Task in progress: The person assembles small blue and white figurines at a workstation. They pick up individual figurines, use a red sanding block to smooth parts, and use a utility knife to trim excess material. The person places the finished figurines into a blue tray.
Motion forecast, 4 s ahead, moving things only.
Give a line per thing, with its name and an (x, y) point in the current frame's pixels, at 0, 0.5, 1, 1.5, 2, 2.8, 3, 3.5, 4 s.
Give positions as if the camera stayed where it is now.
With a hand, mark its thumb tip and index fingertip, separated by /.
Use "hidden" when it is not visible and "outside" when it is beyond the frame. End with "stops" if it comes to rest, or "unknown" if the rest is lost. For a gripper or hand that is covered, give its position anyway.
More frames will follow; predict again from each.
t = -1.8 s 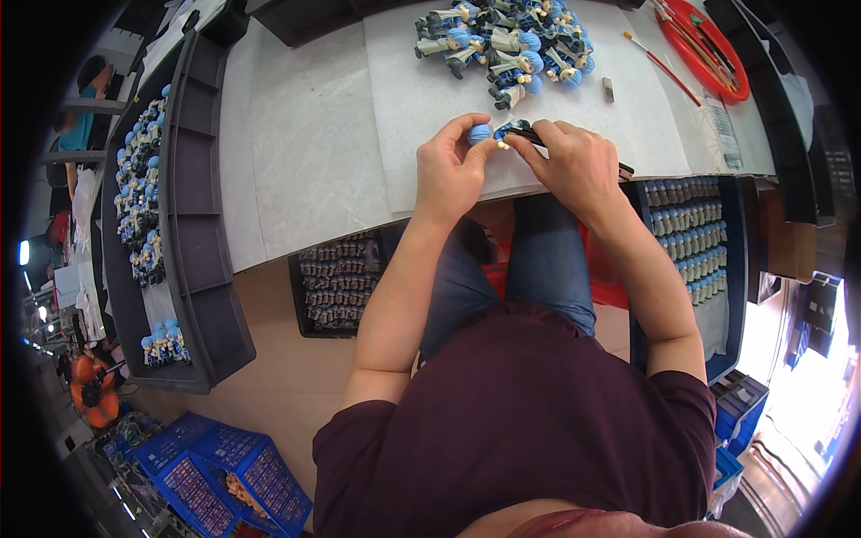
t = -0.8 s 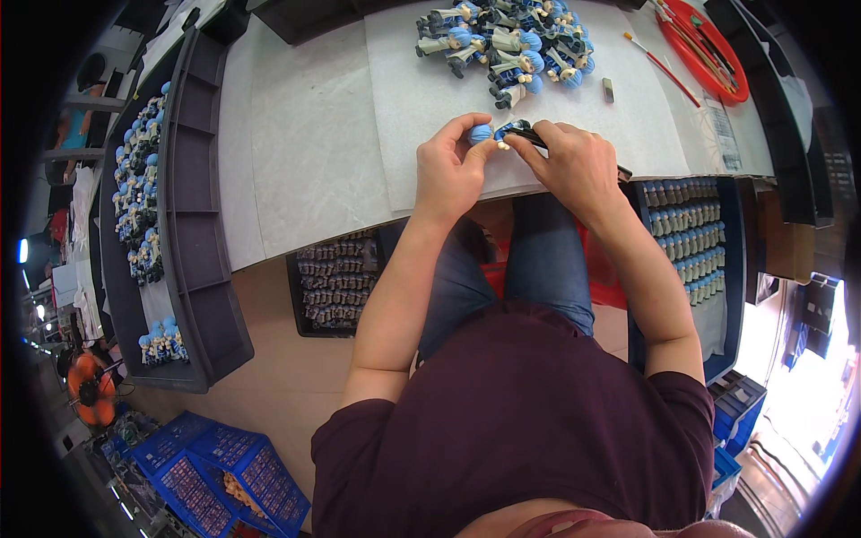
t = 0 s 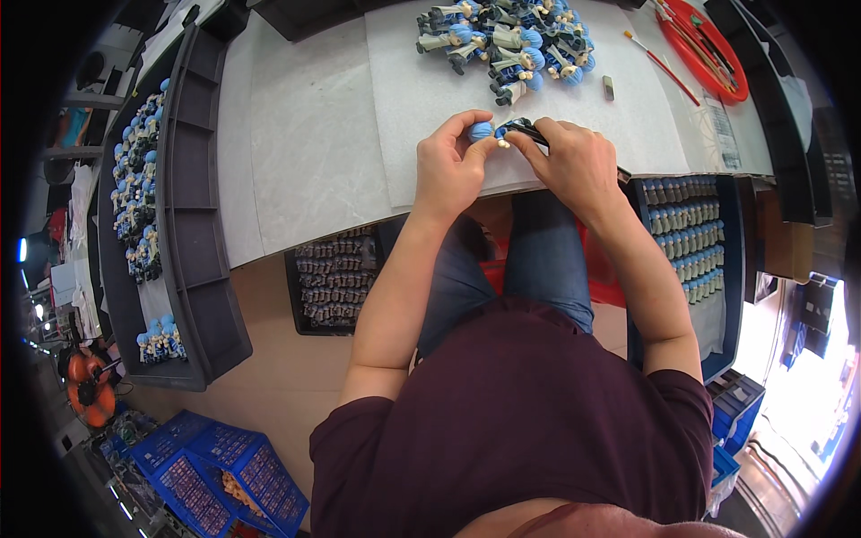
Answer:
blue-haired figurine: (498, 132) (492, 133) (492, 125) (492, 125) (493, 127) (489, 130) (486, 129) (497, 146) (698, 274)
black utility knife: (535, 134) (531, 117) (651, 107) (655, 106) (656, 114) stops
left hand: (490, 140)/(488, 116) (489, 141)/(485, 115) (482, 131)/(478, 109) (481, 131)/(476, 107) (483, 133)/(481, 109) (485, 139)/(479, 114) (478, 136)/(472, 115) (478, 152)/(478, 124) (609, 220)/(617, 188)
right hand: (512, 137)/(546, 142) (498, 122)/(524, 107) (626, 100)/(643, 93) (643, 86)/(643, 75) (629, 86)/(632, 67) (516, 142)/(507, 127) (577, 91)/(571, 75) (524, 168)/(527, 119) (687, 278)/(699, 269)

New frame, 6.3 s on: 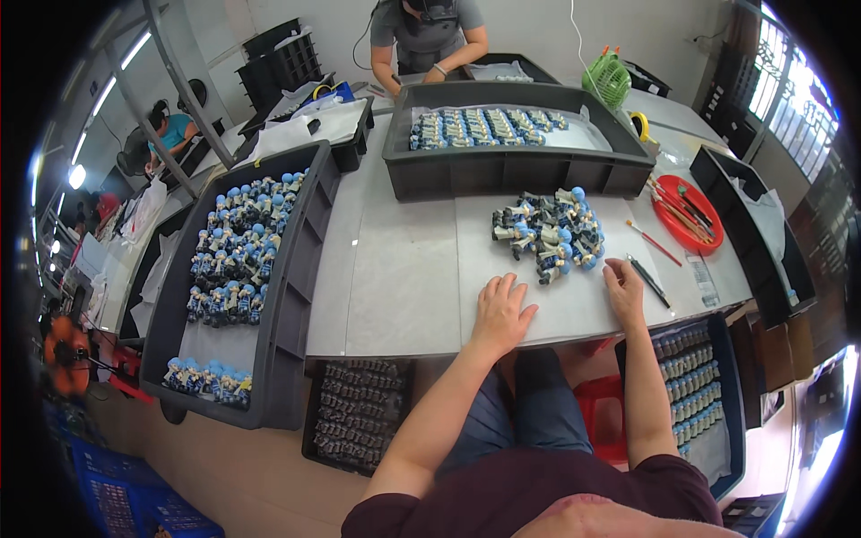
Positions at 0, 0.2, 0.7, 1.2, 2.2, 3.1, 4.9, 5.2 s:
black utility knife: (648, 280) (648, 280) (648, 280) (648, 280) hidden (630, 233) (642, 247) (642, 247)
blue-haired figurine: (552, 257) (552, 257) (552, 257) (552, 257) (552, 257) (552, 257) (555, 294) (544, 307)
left hand: (533, 308)/(523, 286) (532, 308)/(524, 287) (529, 313)/(521, 291) (528, 310)/(520, 288) (530, 311)/(521, 288) (524, 313)/(517, 291) (527, 298)/(521, 280) (545, 299)/(549, 284)
right hand: (606, 269)/(607, 263) (610, 267)/(608, 263) (612, 271)/(609, 268) (611, 267)/(609, 265) (650, 250)/(649, 243) (633, 246)/(633, 239) (570, 286)/(566, 273) (556, 305)/(559, 291)

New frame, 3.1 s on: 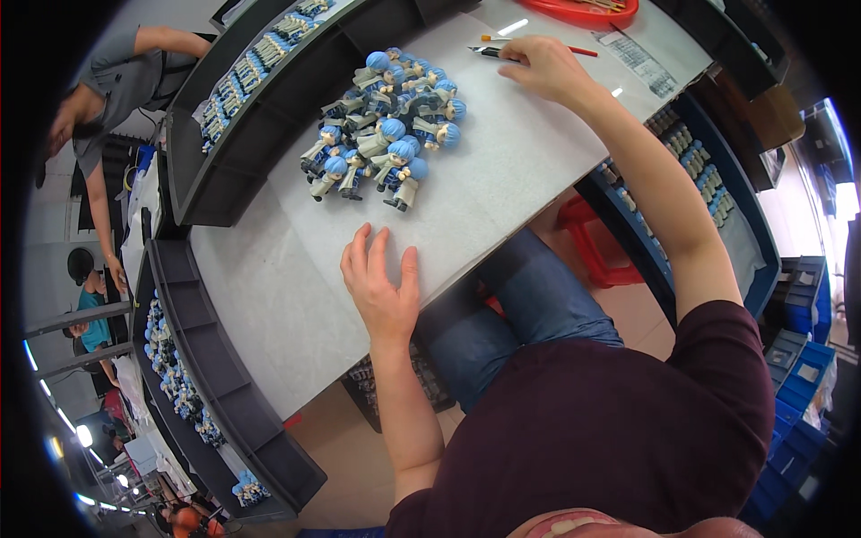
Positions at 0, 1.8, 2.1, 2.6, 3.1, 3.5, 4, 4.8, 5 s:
black utility knife: (492, 51) (522, 57) stops
blue-haired figurine: (393, 164) (412, 232) (426, 231) (398, 239) (376, 235) (380, 238) stops
left hand: (411, 251)/(386, 231) (392, 248)/(371, 229) (418, 228)/(413, 201) (377, 244)/(372, 213) (347, 247)/(341, 218) (343, 247)/(347, 216) (344, 245)/(351, 217) (338, 248)/(346, 225) (340, 248)/(349, 227)
right hand: (510, 62)/(505, 54) (427, 205)/(401, 205) (439, 222)/(430, 202) (440, 233)/(430, 218) (394, 213)/(385, 212) (398, 236)/(385, 230) (400, 257)/(383, 228) (394, 250)/(385, 232) (396, 247)/(385, 230)

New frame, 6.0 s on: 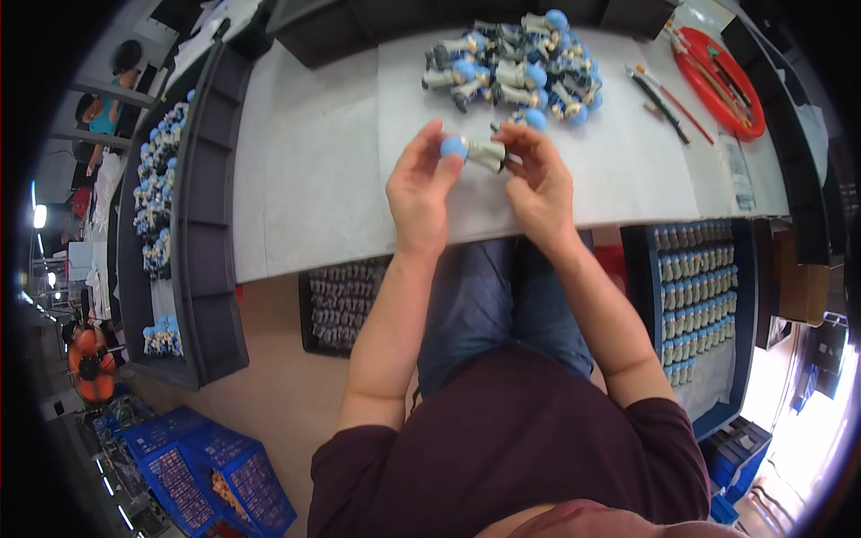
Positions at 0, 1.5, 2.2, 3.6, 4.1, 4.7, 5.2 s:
small red and gray sanding block: (652, 112) (652, 112) (652, 112) (554, 158) (552, 156) (560, 144) (557, 155)
blue-haired figurine: (475, 152) (690, 366) (717, 357) hidden hidden hidden hidden
left hand: (456, 157)/(439, 127) (413, 140)/(421, 122) (487, 181)/(497, 164) (553, 195)/(544, 168) (553, 189)/(544, 165) (557, 189)/(547, 168) (556, 194)/(548, 176)
right hand: (512, 187)/(503, 132) (689, 367)/(697, 364) (714, 368)/(721, 367) (557, 161)/(558, 153) (558, 147)/(559, 146) (561, 145)/(560, 141) (560, 152)/(559, 149)

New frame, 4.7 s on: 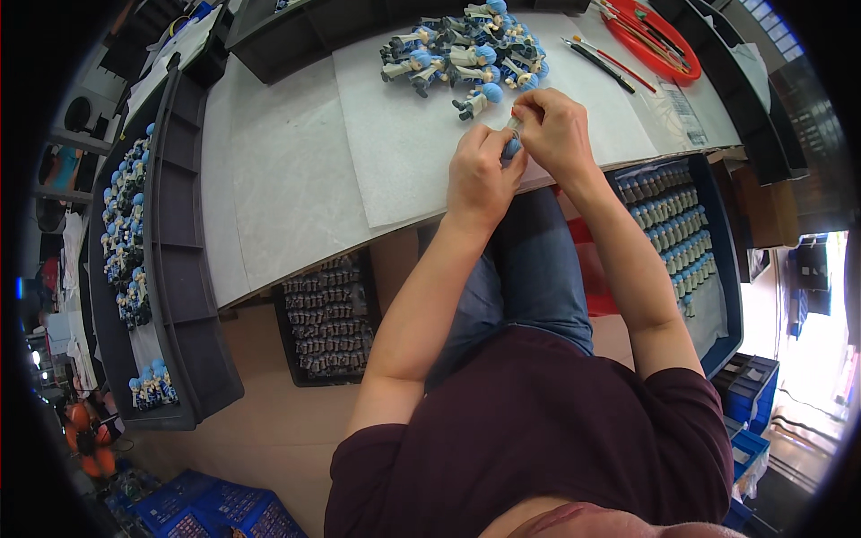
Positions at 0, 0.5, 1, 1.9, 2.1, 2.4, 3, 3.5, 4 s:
small red and gray sanding block: (517, 112) (516, 122) (515, 130) (521, 116) (519, 117) (519, 123) (525, 109) (520, 118) (528, 106)

